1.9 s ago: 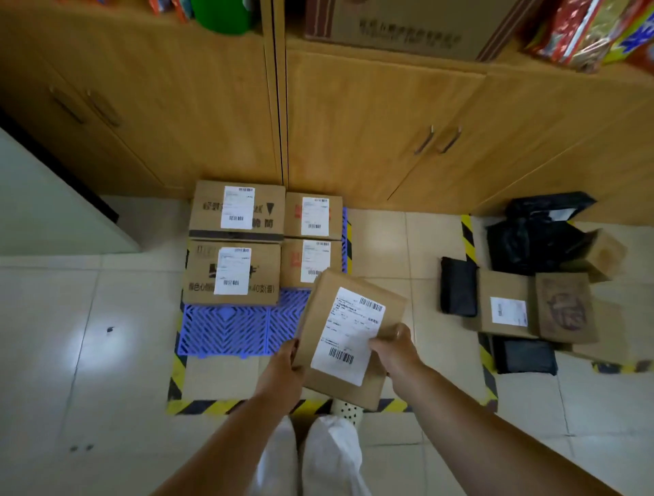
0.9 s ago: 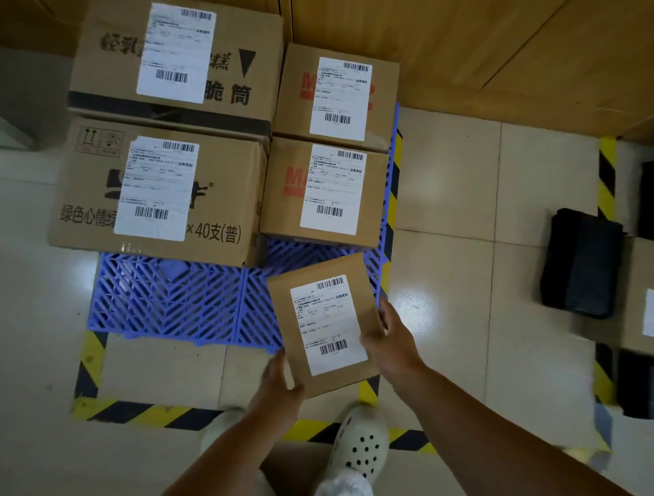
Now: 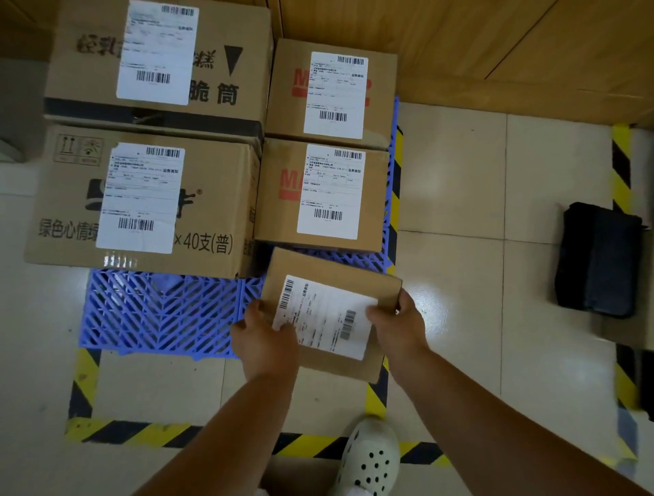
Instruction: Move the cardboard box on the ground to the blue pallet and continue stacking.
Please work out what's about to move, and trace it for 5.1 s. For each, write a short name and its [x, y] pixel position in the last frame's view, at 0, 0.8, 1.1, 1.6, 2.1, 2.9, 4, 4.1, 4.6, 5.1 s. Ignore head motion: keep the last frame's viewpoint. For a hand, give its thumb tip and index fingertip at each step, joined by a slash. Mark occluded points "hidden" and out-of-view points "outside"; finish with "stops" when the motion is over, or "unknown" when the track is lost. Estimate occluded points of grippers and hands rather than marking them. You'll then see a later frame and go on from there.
small plain cardboard box with white label: [327, 315] [320, 301] [320, 299] [320, 289] stops
left hand: [281, 327]/[256, 299] [258, 332]/[250, 303] [252, 344]/[229, 305] [160, 316]/[162, 264] unknown
right hand: [371, 309]/[379, 287] [353, 301]/[379, 262] [371, 310]/[397, 267] [450, 323]/[453, 268] unknown

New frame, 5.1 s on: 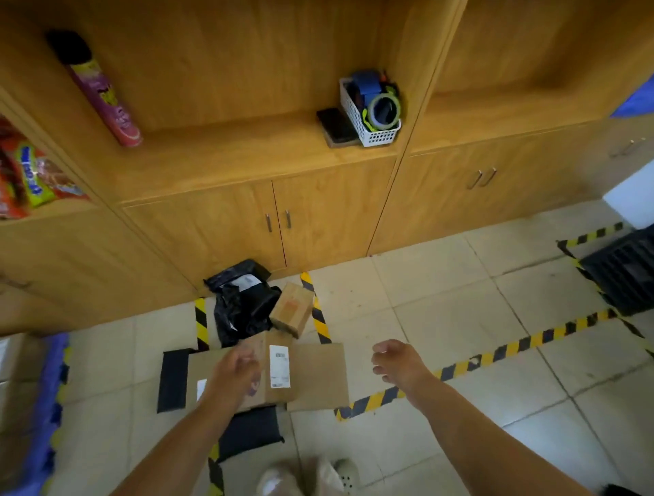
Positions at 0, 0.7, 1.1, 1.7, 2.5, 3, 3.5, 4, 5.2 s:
taped cardboard box with red MAKEUP print: [292, 309] [292, 309] [292, 309] [293, 301] [297, 273] [279, 226] [254, 215] [252, 244] outside
left hand: [267, 362]/[257, 353] [258, 318]/[248, 309] [281, 306]/[269, 293] [301, 314]/[283, 291] [289, 272]/[263, 265] [246, 227]/[229, 218] [204, 213]/[197, 209] [183, 267]/[185, 258] outside
right hand: [379, 360]/[373, 355] [334, 300]/[329, 298] [324, 296]/[321, 297] [321, 309]/[317, 308] [337, 288]/[334, 284] [322, 199]/[310, 213] [307, 173]/[288, 196] [306, 210]/[297, 227] outside

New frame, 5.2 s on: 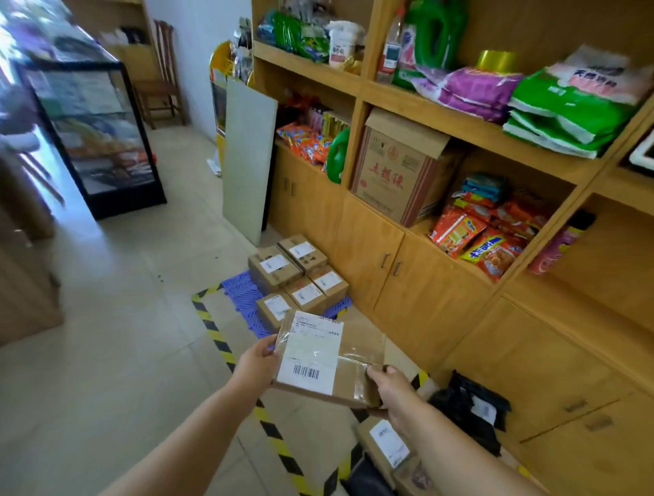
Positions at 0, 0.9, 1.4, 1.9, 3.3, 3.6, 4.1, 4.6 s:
taped cardboard box with red MAKEUP print: [329, 358] [221, 220] [181, 189] [195, 184] [236, 260] [243, 275] [249, 279] [249, 276]
left hand: [278, 355]/[282, 338] [191, 225]/[190, 218] [154, 189]/[158, 185] [175, 181]/[181, 180] [227, 248]/[230, 250] [234, 264]/[237, 265] [238, 269]/[242, 269] [236, 281]/[253, 267]
right hand: [367, 366]/[366, 373] [250, 228]/[251, 231] [205, 199]/[212, 205] [213, 194]/[223, 203] [237, 272]/[246, 278] [245, 285]/[252, 288] [252, 290]/[260, 291] [263, 285]/[274, 282]

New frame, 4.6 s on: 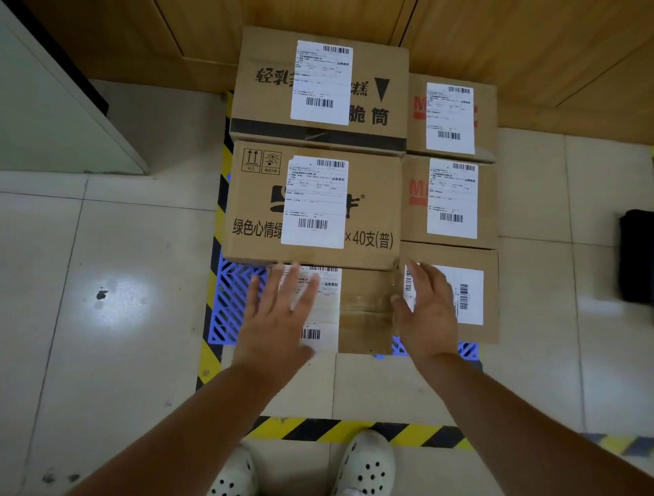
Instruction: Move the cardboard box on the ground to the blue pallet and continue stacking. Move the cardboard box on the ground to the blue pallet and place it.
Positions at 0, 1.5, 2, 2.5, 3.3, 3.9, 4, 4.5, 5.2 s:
taped cardboard box with red MAKEUP print: [333, 310] [338, 309] [355, 332] [355, 332] [355, 332] [355, 332] [355, 332] hidden hidden
left hand: [312, 353]/[308, 270] [326, 356]/[330, 268] [377, 255]/[401, 125] unknown
right hand: [400, 293]/[412, 256] [444, 317]/[452, 271] [633, 297]/[636, 217] unknown

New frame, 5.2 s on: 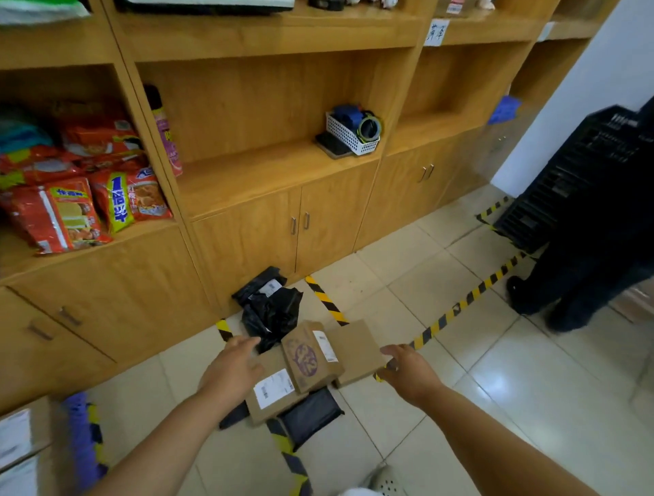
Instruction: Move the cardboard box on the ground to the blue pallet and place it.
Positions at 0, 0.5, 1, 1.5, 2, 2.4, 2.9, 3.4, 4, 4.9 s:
cardboard box with purple print: [311, 356] [311, 356] [311, 356] [311, 356] [311, 355] [309, 355] [308, 357] [294, 335] [257, 298] [219, 385]
left hand: [262, 359]/[257, 330] [345, 352]/[332, 332] [332, 339]/[321, 326] [320, 337]/[311, 331] [319, 351]/[314, 345] [316, 359]/[310, 349] [313, 357]/[302, 347] [291, 338]/[276, 329] [258, 306]/[236, 304] [239, 431]/[200, 449]
right hand: [380, 367]/[379, 347] [444, 329]/[436, 324] [402, 330]/[396, 325] [355, 335]/[353, 335] [330, 348]/[330, 344] [328, 339]/[326, 343] [329, 342]/[326, 348] [315, 318]/[310, 322] [287, 258]/[279, 275] [271, 351]/[219, 331]

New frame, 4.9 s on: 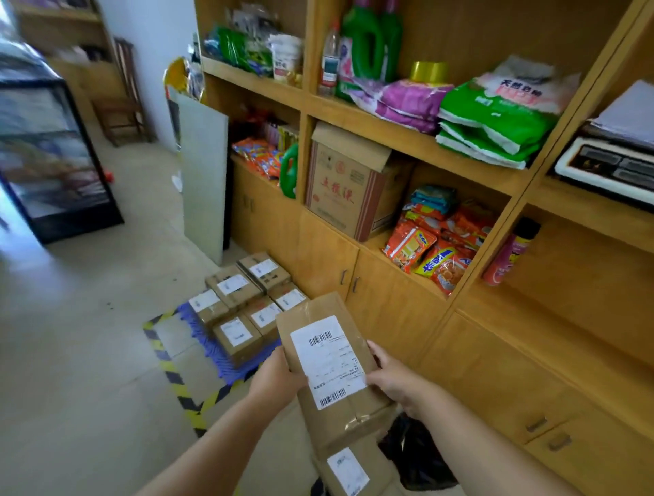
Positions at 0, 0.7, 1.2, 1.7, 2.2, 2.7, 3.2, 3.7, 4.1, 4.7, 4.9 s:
cardboard box with purple print: [332, 366] [196, 294] [209, 254] [222, 205] [222, 201] [251, 242] [285, 272] [289, 280] [278, 282] [282, 290] [282, 292]
left hand: [306, 374]/[294, 354] [167, 296]/[160, 285] [180, 240]/[159, 226] [196, 189]/[184, 178] [203, 190]/[201, 184] [231, 230]/[239, 225] [268, 260]/[273, 256] [273, 270]/[275, 270] [262, 289]/[255, 290] [270, 287]/[274, 275] [277, 294]/[280, 285]
right hand: [361, 380]/[364, 340] [213, 297]/[225, 278] [232, 252]/[237, 241] [246, 205]/[247, 196] [241, 194]/[249, 198] [258, 247]/[277, 252] [288, 281]/[301, 283] [302, 287]/[308, 286] [294, 273]/[300, 271] [297, 301]/[298, 306] [285, 305]/[283, 306]

